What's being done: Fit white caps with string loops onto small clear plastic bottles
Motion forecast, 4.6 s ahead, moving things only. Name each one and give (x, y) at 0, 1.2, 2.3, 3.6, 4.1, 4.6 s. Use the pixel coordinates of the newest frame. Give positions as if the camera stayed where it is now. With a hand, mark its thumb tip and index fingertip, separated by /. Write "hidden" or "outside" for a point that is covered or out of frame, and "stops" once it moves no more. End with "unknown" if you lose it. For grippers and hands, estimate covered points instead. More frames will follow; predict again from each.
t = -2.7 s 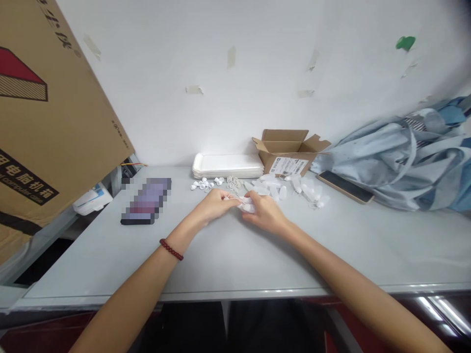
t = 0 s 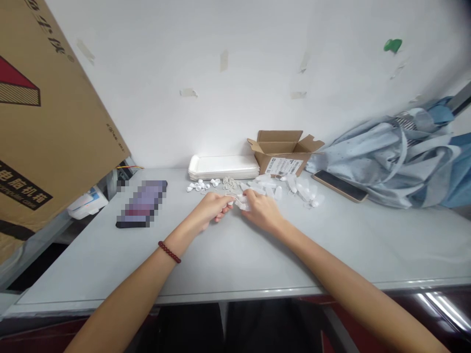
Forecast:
bunch of small clear plastic bottles: (242, 201) (250, 195) (241, 206) stops
left hand: (236, 199)/(231, 207) (203, 189)/(202, 190) (227, 182)/(227, 185) (182, 171)/(185, 176) (186, 173)/(190, 176) unknown
right hand: (245, 208)/(244, 198) (251, 201)/(253, 188) (243, 217)/(238, 199) (243, 217)/(238, 202) stops

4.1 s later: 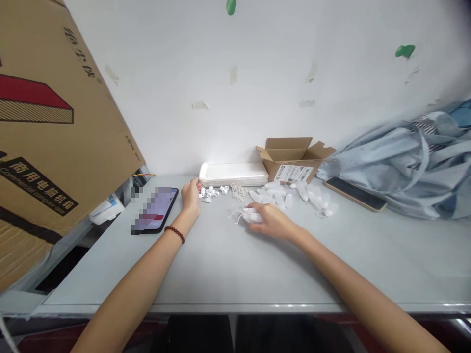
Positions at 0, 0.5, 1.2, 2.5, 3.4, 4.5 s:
bunch of small clear plastic bottles: (252, 215) (252, 215) (251, 215) (254, 212) (257, 206) (255, 213)
right hand: (253, 225)/(247, 210) (253, 224)/(247, 211) (252, 225)/(247, 211) (254, 222)/(250, 210) (249, 214)/(251, 209) (252, 228)/(250, 208)

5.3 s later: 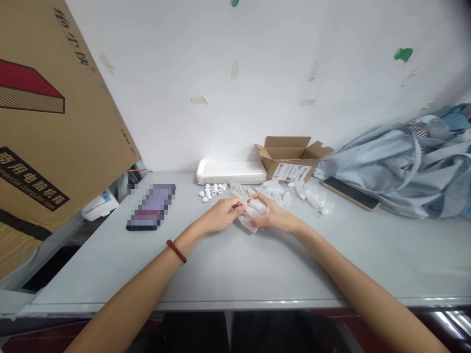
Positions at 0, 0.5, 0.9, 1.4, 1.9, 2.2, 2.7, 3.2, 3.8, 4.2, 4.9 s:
bunch of small clear plastic bottles: (253, 211) (252, 212) (254, 207) (263, 197) (266, 196) (265, 197) (261, 200) (254, 209) (253, 210) (250, 212) (266, 199)
small clear plastic bottle: hidden hidden hidden hidden hidden hidden hidden hidden hidden (248, 228) (255, 212)
left hand: (246, 208)/(245, 213) (240, 203)/(237, 212) (225, 192)/(221, 201) unknown
right hand: (252, 225)/(250, 204) (252, 226)/(249, 204) (252, 218)/(253, 199) (258, 208)/(262, 192) (260, 207)/(263, 190) (260, 207)/(262, 192) (253, 210)/(257, 194) (249, 220)/(249, 199) (248, 220)/(248, 201) (251, 226)/(247, 209) (257, 207)/(261, 204)

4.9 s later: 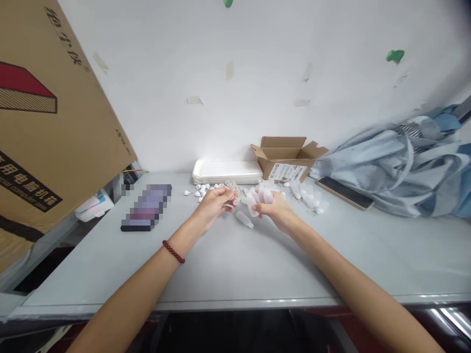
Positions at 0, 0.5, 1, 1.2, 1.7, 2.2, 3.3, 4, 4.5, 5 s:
bunch of small clear plastic bottles: (260, 199) (251, 206) (266, 191) (273, 189) (269, 190) (269, 190) (259, 199) (258, 198) (294, 178) (299, 177)
left hand: (237, 191)/(235, 198) (232, 183)/(232, 185) (238, 194)/(245, 194) (237, 205)/(237, 206) (237, 202)/(230, 208) (244, 215)/(256, 211) (253, 209)/(254, 222) (254, 204)/(254, 209) (210, 174)/(209, 168) (231, 202)/(237, 201)
right hand: (251, 207)/(255, 204) (248, 217)/(247, 205) (259, 199)/(263, 197) (265, 193)/(268, 192) (261, 197)/(264, 196) (261, 195)/(264, 193) (251, 208)/(253, 205) (256, 207)/(254, 197) (284, 181)/(291, 177) (288, 180)/(295, 174)

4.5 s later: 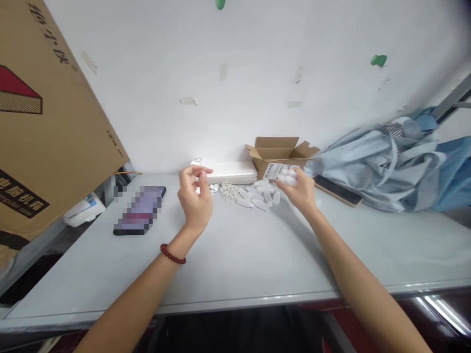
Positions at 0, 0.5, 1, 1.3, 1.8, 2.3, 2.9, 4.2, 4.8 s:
bunch of small clear plastic bottles: (288, 177) (294, 176) (298, 177) (293, 181) hidden hidden (289, 187) stops
left hand: (205, 175)/(205, 169) (227, 202)/(233, 201) (241, 212)/(249, 205) (241, 212)/(250, 209) (242, 212)/(248, 212) (242, 212)/(249, 208) stops
right hand: (279, 180)/(285, 176) (283, 180)/(289, 174) (289, 180)/(293, 177) (285, 184)/(291, 182) (281, 180)/(286, 183) (278, 177)/(282, 178) (319, 192)/(303, 187) (323, 211)/(310, 206) (323, 205)/(311, 202)

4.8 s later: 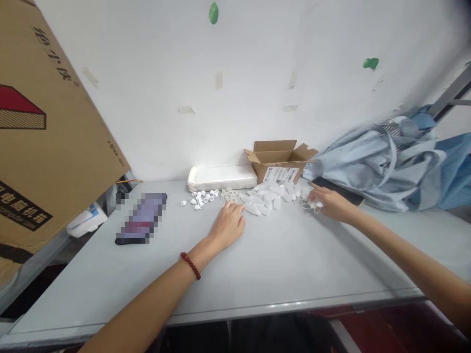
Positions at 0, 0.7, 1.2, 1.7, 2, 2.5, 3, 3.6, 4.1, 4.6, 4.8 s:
bunch of clear bottles with white caps: (311, 201) (307, 196) (314, 194) (256, 202) (248, 208) (252, 212) (248, 211) (238, 206) (233, 206) (229, 202) (230, 202)
left hand: (242, 217)/(248, 211) (242, 217)/(248, 211) (242, 217)/(249, 215) (259, 224)/(247, 220) (247, 213)/(238, 222) (254, 225)/(253, 224) (252, 218)/(244, 226) (244, 206)/(243, 213) (242, 204)/(242, 203) stops
right hand: (323, 207)/(311, 204) (316, 197)/(304, 196) (316, 200)/(318, 195) (250, 208)/(253, 205) (242, 206)/(246, 205) (248, 213)/(249, 213) (253, 205)/(251, 217) (248, 209)/(247, 206) (243, 225)/(241, 202) (295, 190)/(298, 190) (309, 191)/(301, 186)

